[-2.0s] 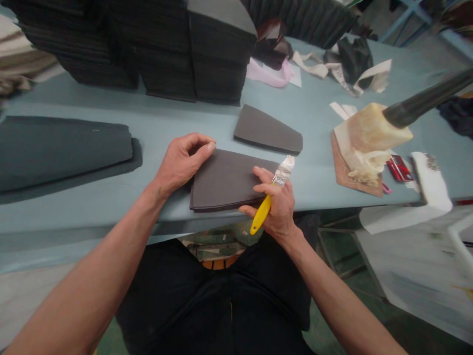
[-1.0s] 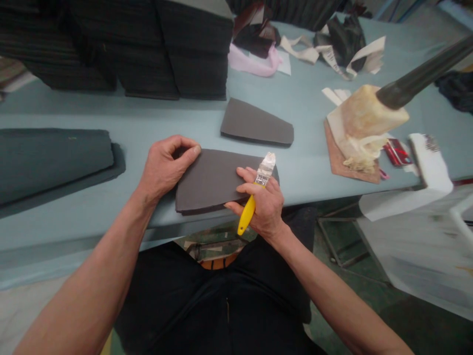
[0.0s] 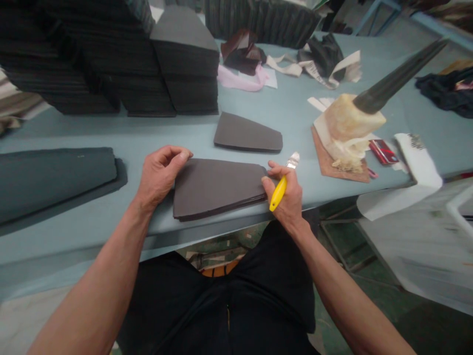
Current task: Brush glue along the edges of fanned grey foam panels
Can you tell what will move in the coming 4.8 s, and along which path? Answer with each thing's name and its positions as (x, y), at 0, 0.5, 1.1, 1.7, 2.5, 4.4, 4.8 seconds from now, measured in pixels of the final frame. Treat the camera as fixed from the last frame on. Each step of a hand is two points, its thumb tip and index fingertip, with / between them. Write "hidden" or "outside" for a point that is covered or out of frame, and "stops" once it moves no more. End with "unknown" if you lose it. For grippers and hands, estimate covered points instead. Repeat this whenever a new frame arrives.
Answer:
yellow-handled glue brush: (284, 182) (279, 184) (277, 184) (283, 185) (287, 186) (301, 173) (115, 167)
dark blue-grey tapered panel: (52, 180) (52, 180) (52, 180) (52, 180) (52, 180) (29, 177) outside
left hand: (188, 154)/(190, 158) (182, 152)/(187, 158) (168, 142)/(176, 155) (229, 132)/(220, 123) (232, 147)/(229, 140) outside outside
right hand: (261, 179)/(270, 173) (258, 179)/(266, 175) (257, 180)/(264, 175) (262, 178)/(271, 173) (263, 182)/(272, 176) (256, 170)/(270, 173) (54, 189)/(72, 160)

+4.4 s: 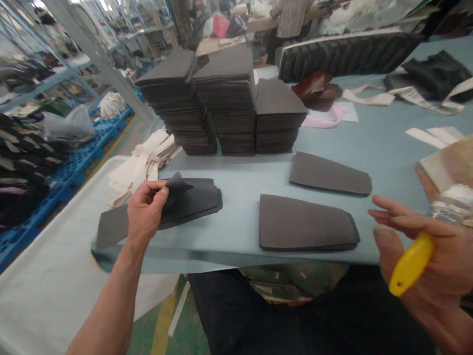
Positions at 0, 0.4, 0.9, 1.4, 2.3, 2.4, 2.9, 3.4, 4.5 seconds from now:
yellow-handled glue brush: (429, 242) (249, 207) (203, 179) (217, 190) (364, 212) (365, 214) (372, 212) (379, 216) (380, 221)
dark blue-grey tapered panel: (185, 196) (183, 202) (166, 209) (182, 205) (300, 223) (300, 222) (304, 221) stops
left hand: (167, 186)/(167, 187) (175, 201)/(177, 199) (118, 209)/(138, 204) (182, 195)/(186, 190) (268, 207)/(260, 203) (271, 209)/(260, 207) (271, 212)/(258, 220) (274, 215)/(258, 225) (273, 215)/(257, 226)
right hand: (359, 223)/(374, 228) (218, 215)/(228, 200) (184, 184)/(187, 180) (202, 194)/(203, 191) (338, 208)/(340, 203) (340, 210)/(343, 205) (344, 209)/(348, 204) (348, 214)/(357, 209) (346, 215)/(357, 213)

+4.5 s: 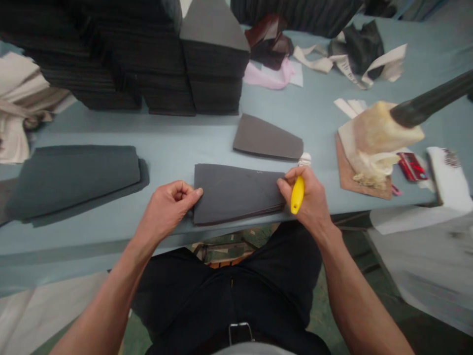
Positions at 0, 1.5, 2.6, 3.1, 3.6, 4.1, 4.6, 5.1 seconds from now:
yellow-handled glue brush: (300, 184) (297, 186) (302, 191) (311, 180) (313, 154) (337, 138) (324, 122) (312, 99)
left hand: (205, 190)/(189, 204) (205, 189)/(190, 202) (206, 187)/(189, 201) (194, 181)/(179, 199) unknown
right hand: (276, 182)/(285, 179) (278, 181)/(284, 182) (286, 184)/(288, 186) (293, 174)/(295, 175) (297, 148)/(297, 146) (340, 116)/(306, 118) (335, 99)/(314, 123) (314, 78)/(297, 104)

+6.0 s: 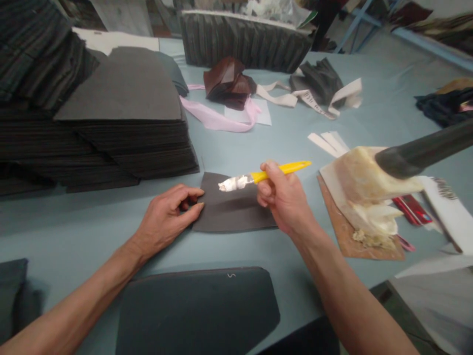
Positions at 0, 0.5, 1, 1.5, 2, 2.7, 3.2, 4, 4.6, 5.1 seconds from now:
yellow-handled glue brush: (264, 176) (252, 159) (237, 156) (228, 152) (237, 147) (244, 161) (241, 163) (242, 161) (236, 167) (239, 166)
right hand: (260, 154)/(259, 172) (232, 148)/(237, 165) (213, 149)/(223, 166) (203, 150)/(214, 166) (213, 144)/(224, 156) (224, 150)/(235, 163) (222, 159)/(230, 169) (218, 158)/(228, 169) (212, 168)/(225, 172) (214, 169)/(226, 174)

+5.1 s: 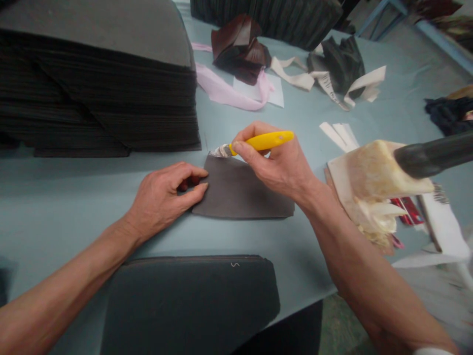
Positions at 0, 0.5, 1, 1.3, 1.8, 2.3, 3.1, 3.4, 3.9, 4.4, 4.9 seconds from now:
yellow-handled glue brush: (252, 144) (264, 150) (279, 159) (292, 164) (307, 168) (324, 176) (354, 194) (386, 204) (323, 167) (313, 172) (307, 168)
left hand: (207, 185)/(207, 180) (207, 185)/(206, 180) (207, 185)/(206, 179) (209, 184)/(206, 177) (206, 184)/(204, 176) (207, 184)/(202, 174) (207, 184)/(201, 173) (206, 184)/(201, 173) (206, 183)/(204, 175) stops
right hand: (222, 143)/(234, 152) (240, 150)/(244, 157) (254, 158)/(258, 165) (268, 163)/(270, 170) (286, 168)/(286, 173) (302, 175)/(299, 182) (332, 193)/(323, 197) (356, 199)/(346, 202) (304, 160)/(296, 168) (290, 167)/(287, 173) (283, 163)/(285, 171)

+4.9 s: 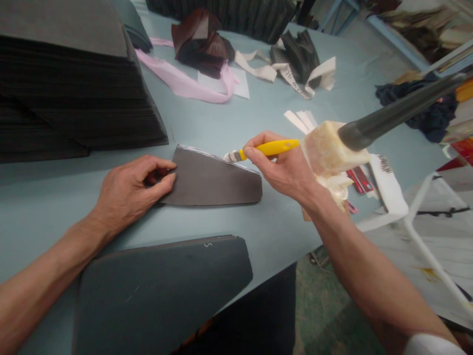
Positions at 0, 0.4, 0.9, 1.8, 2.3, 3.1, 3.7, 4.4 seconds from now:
yellow-handled glue brush: (261, 151) (259, 151) (245, 147) (289, 165) (315, 174) (213, 199) (197, 199) (212, 194)
right hand: (238, 148)/(245, 156) (236, 148)/(244, 157) (221, 143)/(231, 154) (270, 165)/(271, 172) (292, 170)/(292, 177) (180, 203)/(196, 202) (163, 206)/(184, 207) (175, 198)/(203, 199)

